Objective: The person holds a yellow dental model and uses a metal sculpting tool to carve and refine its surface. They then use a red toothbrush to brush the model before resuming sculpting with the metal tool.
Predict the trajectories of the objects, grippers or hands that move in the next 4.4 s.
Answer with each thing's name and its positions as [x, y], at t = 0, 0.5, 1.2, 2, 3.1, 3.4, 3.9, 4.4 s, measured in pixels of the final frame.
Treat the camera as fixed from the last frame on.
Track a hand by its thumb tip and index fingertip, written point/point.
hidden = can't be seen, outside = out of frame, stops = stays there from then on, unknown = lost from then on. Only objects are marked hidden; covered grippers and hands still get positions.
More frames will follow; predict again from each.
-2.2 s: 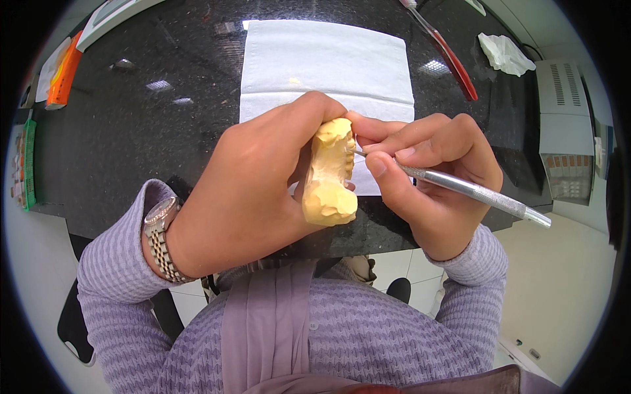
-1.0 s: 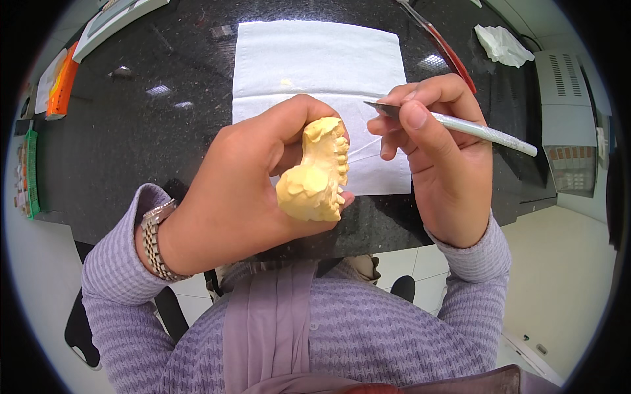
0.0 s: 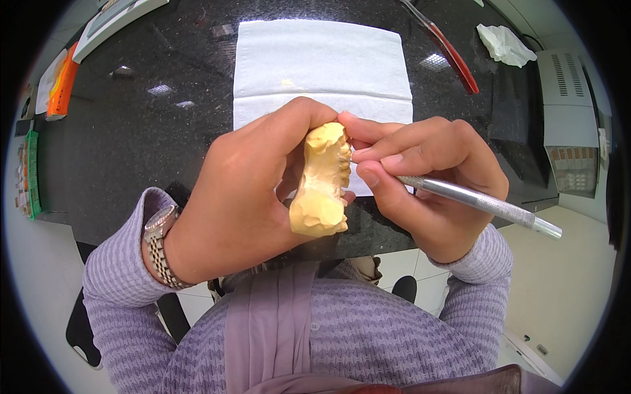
metal sculpting tool: [457, 194] [449, 210] [452, 206] [458, 195] [446, 225] [455, 212] [454, 216] [456, 207]
left hand: [333, 206]/[333, 133] [336, 210]/[334, 130] [331, 210]/[336, 128] [342, 219]/[352, 128] [335, 215]/[333, 126] [345, 221]/[338, 125] [342, 212]/[331, 126] [342, 209]/[332, 125]
right hand: [371, 172]/[395, 159] [368, 178]/[391, 173] [370, 176]/[392, 171] [374, 167]/[395, 164] [369, 183]/[388, 177] [369, 183]/[400, 175] [369, 182]/[399, 178] [374, 177]/[401, 173]

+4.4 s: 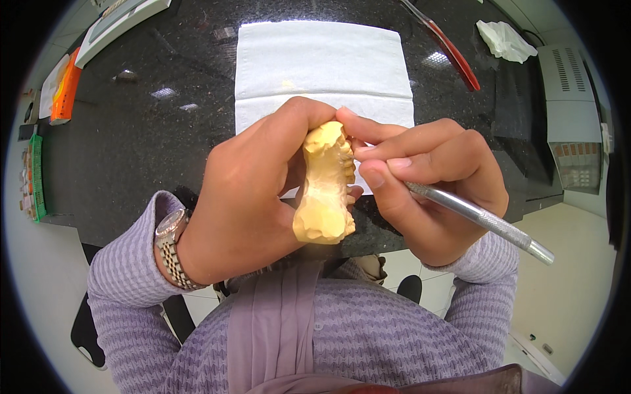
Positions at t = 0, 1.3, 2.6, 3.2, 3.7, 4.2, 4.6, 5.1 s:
yellow dental model: [326, 183] [331, 178] [331, 175] [329, 167] [324, 159] [323, 149] [332, 174] [328, 178]
metal sculpting tool: [456, 204] [454, 206] [456, 193] [459, 179] [458, 167] [460, 100] [465, 165] [440, 217]
left hand: [344, 208]/[332, 124] [347, 179]/[338, 119] [345, 175]/[336, 116] [341, 171]/[337, 114] [341, 180]/[335, 119] [355, 213]/[347, 98] [360, 250]/[346, 128] [353, 273]/[337, 138]
right hand: [374, 175]/[401, 170] [374, 164]/[396, 164] [375, 161]/[401, 158] [373, 151]/[396, 146] [362, 143]/[384, 140] [431, 80]/[423, 85] [390, 153]/[411, 129] [359, 193]/[376, 169]

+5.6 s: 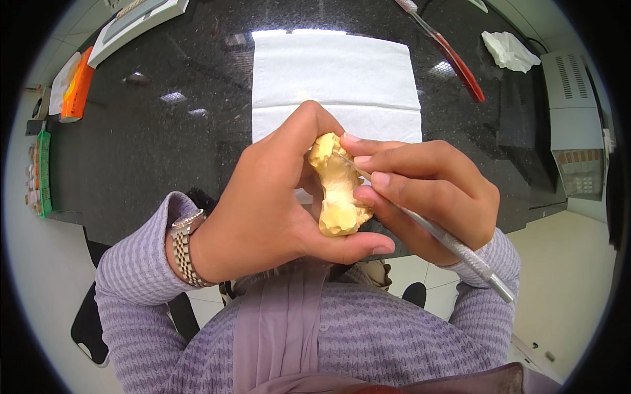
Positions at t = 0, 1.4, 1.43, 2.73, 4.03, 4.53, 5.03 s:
metal sculpting tool: [435, 230] [442, 223] [443, 221] [446, 214] [432, 243] [428, 234] [429, 231]
left hand: [365, 263]/[345, 150] [366, 262]/[345, 152] [366, 262]/[345, 151] [360, 254]/[350, 153] [352, 245]/[343, 157] [357, 245]/[343, 151] [360, 242]/[344, 147]
right hand: [367, 196]/[375, 182] [367, 192]/[378, 181] [367, 191]/[379, 180] [375, 199]/[398, 179] [364, 207]/[373, 198] [364, 207]/[371, 188] [368, 205]/[381, 190]

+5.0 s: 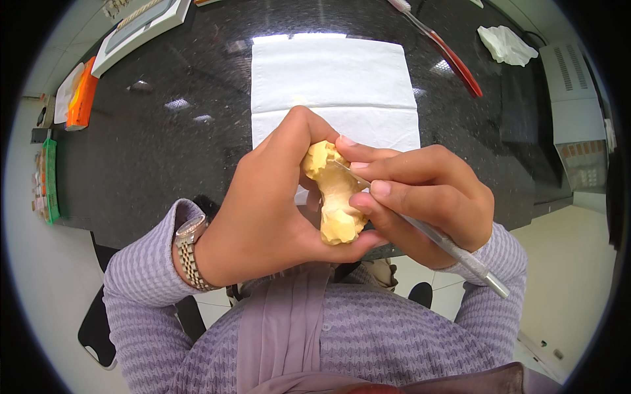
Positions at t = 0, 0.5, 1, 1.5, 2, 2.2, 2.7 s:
yellow dental model: [336, 192] [333, 193] [336, 185] [342, 197] stops
metal sculpting tool: [425, 229] [421, 232] [446, 199] [433, 228] [423, 238] stops
left hand: [359, 242]/[339, 148] [354, 241]/[337, 154] [366, 252]/[346, 148] [361, 289]/[348, 157] [363, 287]/[347, 158] [366, 291]/[348, 158] [368, 293]/[347, 157]
right hand: [365, 205]/[373, 188] [360, 204]/[368, 194] [381, 185]/[402, 175] [367, 207]/[393, 192] [363, 216]/[388, 202] [364, 220]/[393, 201] [366, 217]/[388, 203]

